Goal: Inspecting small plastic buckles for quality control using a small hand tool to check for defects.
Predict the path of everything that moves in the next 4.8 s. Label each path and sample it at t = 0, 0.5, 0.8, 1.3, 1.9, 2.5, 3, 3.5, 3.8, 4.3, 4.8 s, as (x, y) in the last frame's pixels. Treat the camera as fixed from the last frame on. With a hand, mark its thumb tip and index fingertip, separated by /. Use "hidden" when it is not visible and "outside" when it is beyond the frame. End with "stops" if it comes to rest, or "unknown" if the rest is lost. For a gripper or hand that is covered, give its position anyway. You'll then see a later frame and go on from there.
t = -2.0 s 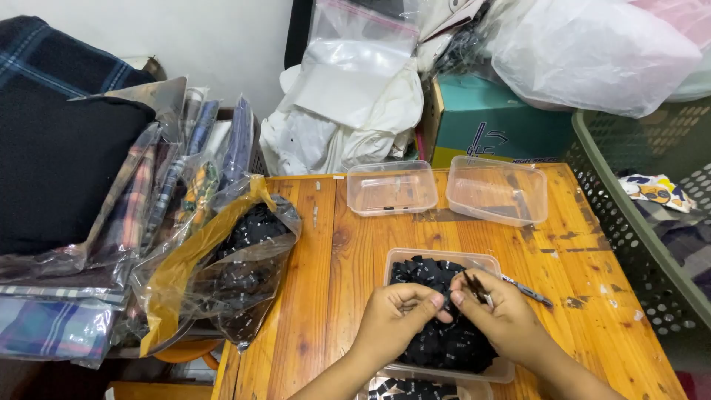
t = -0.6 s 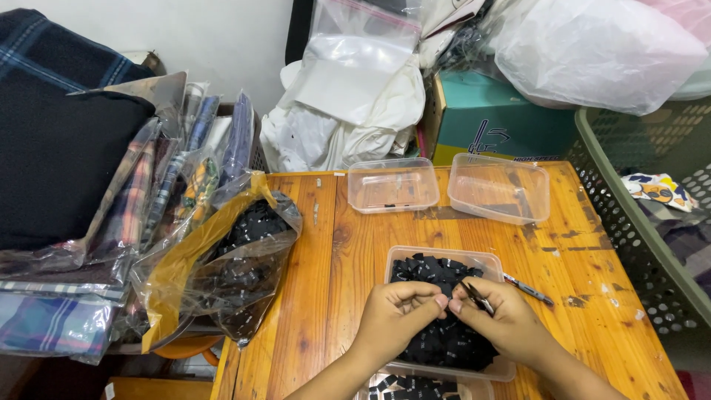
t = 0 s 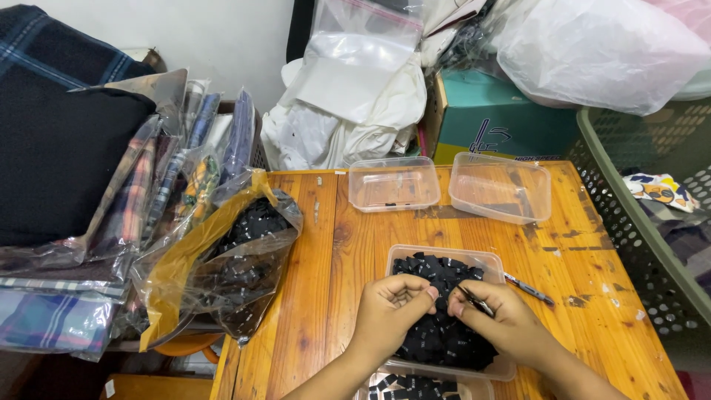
small black thread snips: (475, 301) (476, 291) (476, 291) (474, 292) (476, 299) (481, 288) (481, 289) (481, 292) (484, 287) (475, 303) (455, 317)
small black tag piece: (437, 291) (452, 395) (451, 399) (451, 399) hidden hidden hidden hidden hidden hidden hidden
left hand: (436, 292)/(438, 294) (441, 395)/(447, 394) (441, 340)/(436, 352) (424, 338)/(413, 339) (446, 319)/(444, 323) (438, 308)/(441, 315) (444, 318)/(439, 324) (444, 314)/(441, 319) (439, 313)/(441, 321) (446, 315)/(446, 305) (442, 314)/(445, 321)
right hand: (454, 303)/(454, 317) (459, 292)/(447, 298) (458, 290)/(447, 296) (458, 292)/(446, 296) (447, 309)/(448, 315) (459, 290)/(458, 300) (460, 290)/(456, 297) (455, 295)/(453, 302) (460, 288)/(460, 296) (452, 302)/(454, 317) (455, 299)/(460, 335)

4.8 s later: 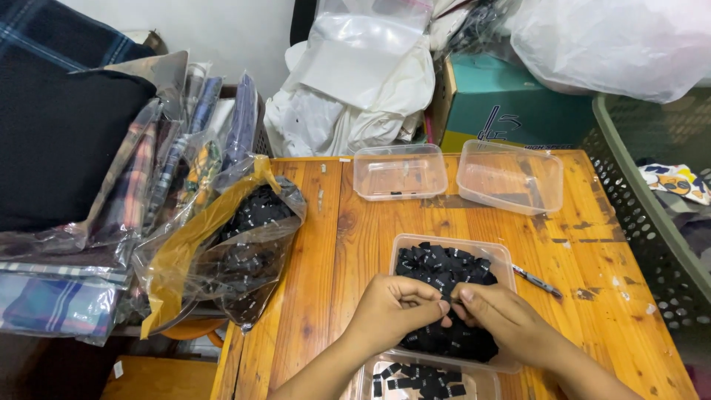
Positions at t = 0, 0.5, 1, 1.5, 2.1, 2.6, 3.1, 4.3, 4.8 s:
small black thread snips: (462, 308) (460, 307) (461, 307) (461, 308) (461, 308) (462, 308) (462, 308) (484, 295) (479, 298)
left hand: (449, 306)/(452, 312) (450, 304)/(453, 312) (450, 304)/(451, 313) (451, 305)/(451, 314) (452, 308)/(450, 318) (451, 307)/(450, 317) (452, 308)/(451, 316) (448, 296)/(447, 294) (452, 298)/(452, 293)
right hand: (463, 290)/(466, 327) (461, 289)/(469, 326) (459, 290)/(470, 326) (459, 290)/(473, 327) (457, 291)/(474, 326) (457, 292)/(475, 324) (457, 291)/(474, 324) (452, 307)/(454, 312) (455, 310)/(467, 322)

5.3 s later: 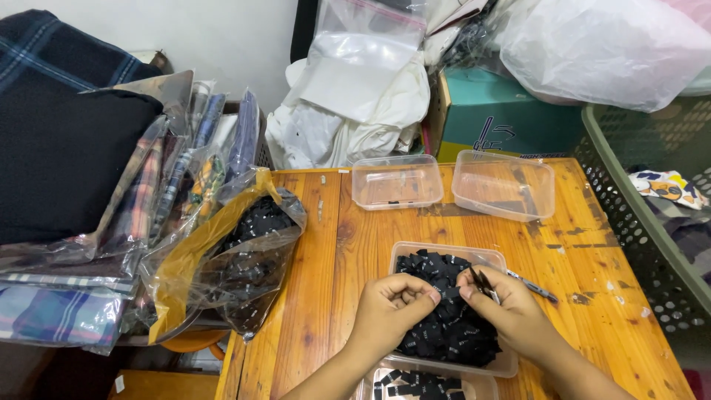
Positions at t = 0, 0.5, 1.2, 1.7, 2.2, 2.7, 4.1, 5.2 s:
small black thread snips: (483, 284) (480, 293) (463, 301) (457, 307) stops
left hand: (438, 295)/(438, 297) (443, 298)/(448, 302) (441, 294)/(442, 282) (437, 292)/(444, 288) (441, 292)/(451, 298) (443, 292)/(452, 304) stops
right hand: (462, 286)/(460, 295) (458, 293)/(455, 304) (463, 287)/(460, 315) (460, 289)/(455, 323) (456, 291)/(456, 325) (455, 290)/(461, 327) stops

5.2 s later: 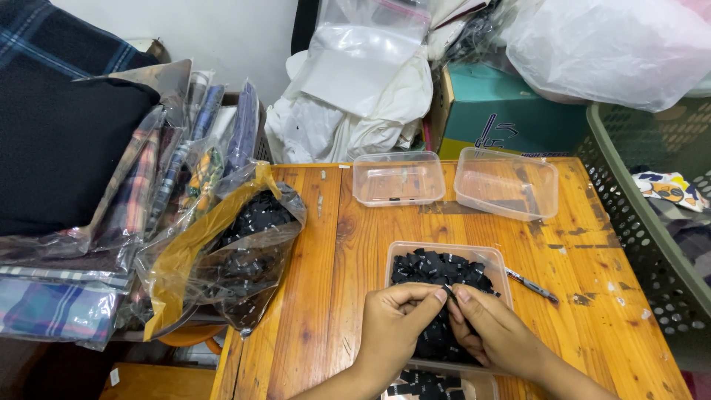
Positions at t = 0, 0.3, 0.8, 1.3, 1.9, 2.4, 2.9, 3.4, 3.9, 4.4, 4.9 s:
small black thread snips: (460, 308) (460, 307) (470, 305) (483, 287) (485, 278) (482, 283) (478, 295) (473, 306) (477, 295) (457, 312) (459, 316)
small black tag piece: (447, 289) (447, 289) (447, 289) (454, 298) (439, 288) (449, 292) (444, 301) (449, 302) (446, 295) (440, 299) (445, 308)
left hand: (446, 291)/(458, 306) (443, 292)/(451, 293) (441, 294)/(451, 288) (453, 304)/(458, 300) (428, 288)/(445, 285) (445, 297)/(448, 289) (446, 308)/(444, 308) (446, 305)/(449, 304) (445, 301)/(446, 297) (439, 304)/(441, 307) (443, 310)/(448, 314)
right hand: (458, 291)/(464, 325) (457, 291)/(463, 325) (472, 283)/(464, 317) (461, 290)/(462, 297) (465, 282)/(466, 293) (462, 290)/(463, 299) (454, 303)/(452, 299) (449, 310)/(461, 323) (457, 300)/(459, 311) (456, 295)/(460, 331) (458, 297)/(463, 335)

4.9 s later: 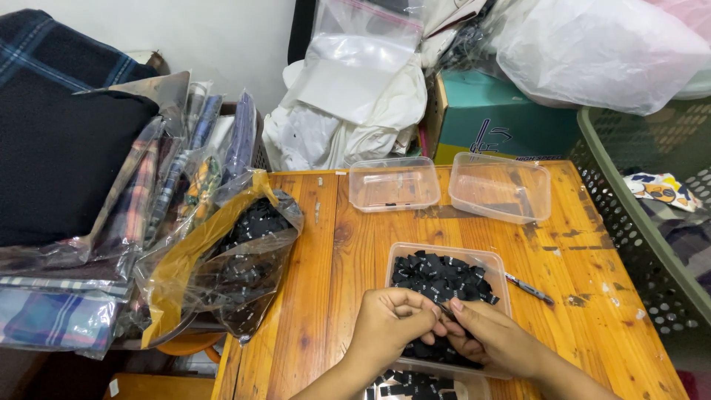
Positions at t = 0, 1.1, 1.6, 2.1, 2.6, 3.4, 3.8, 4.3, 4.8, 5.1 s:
small black thread snips: (454, 319) (452, 316) (452, 317) (451, 316) (468, 305) (468, 304) (507, 295) (469, 326) (483, 291) (473, 299)
left hand: (438, 313)/(442, 317) (438, 310)/(443, 316) (439, 311)/(444, 316) (439, 311)/(444, 317) (438, 311)/(444, 316) (437, 330)/(443, 333) (419, 313)/(427, 307) (424, 326)/(420, 321) (424, 305)/(429, 311) (422, 297)/(428, 297)
right hand: (453, 300)/(459, 338) (449, 302)/(454, 340) (451, 298)/(462, 337) (448, 304)/(453, 341) (473, 279)/(454, 322) (472, 279)/(455, 320) (522, 288)/(497, 322) (447, 344)/(450, 305) (460, 292)/(460, 290) (456, 299)/(449, 289)

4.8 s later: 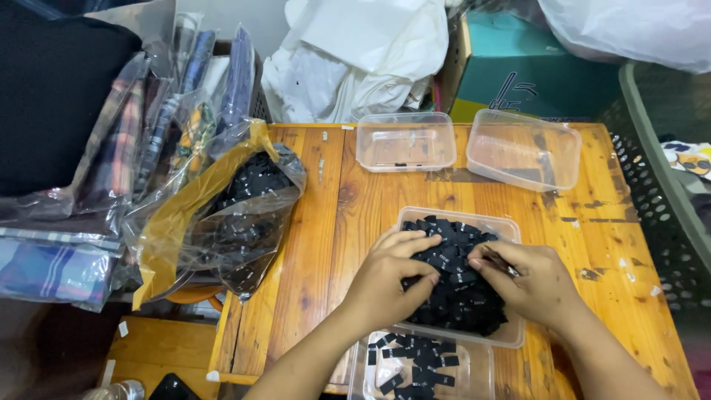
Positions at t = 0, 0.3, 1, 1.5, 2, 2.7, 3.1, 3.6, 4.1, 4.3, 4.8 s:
small black thread snips: (500, 264) (489, 272) (495, 292) (497, 295) (494, 298) (505, 269) (501, 274) (508, 266) (507, 267) (506, 267) (498, 381)
small black tag piece: (468, 261) (462, 265) (464, 279) (461, 289) (452, 287) (466, 277) (464, 288) (470, 269) (472, 264) (471, 264) (462, 395)
left hand: (437, 277)/(441, 282) (435, 268)/(442, 269) (440, 273)/(449, 268) (458, 292)/(459, 290) (448, 279)/(448, 278) (461, 297)/(453, 301) (462, 300)/(459, 304) (452, 297)/(453, 303) (461, 304)/(455, 308) (454, 293)/(453, 300) (417, 260)/(426, 250)
right hand: (475, 264)/(474, 262) (470, 272)/(464, 261) (464, 291)/(462, 279) (456, 301)/(464, 302) (463, 300)/(457, 303) (472, 272)/(471, 281) (467, 280)/(468, 289) (474, 268)/(478, 280) (477, 267)/(478, 279) (475, 268)/(476, 278) (456, 389)/(464, 390)

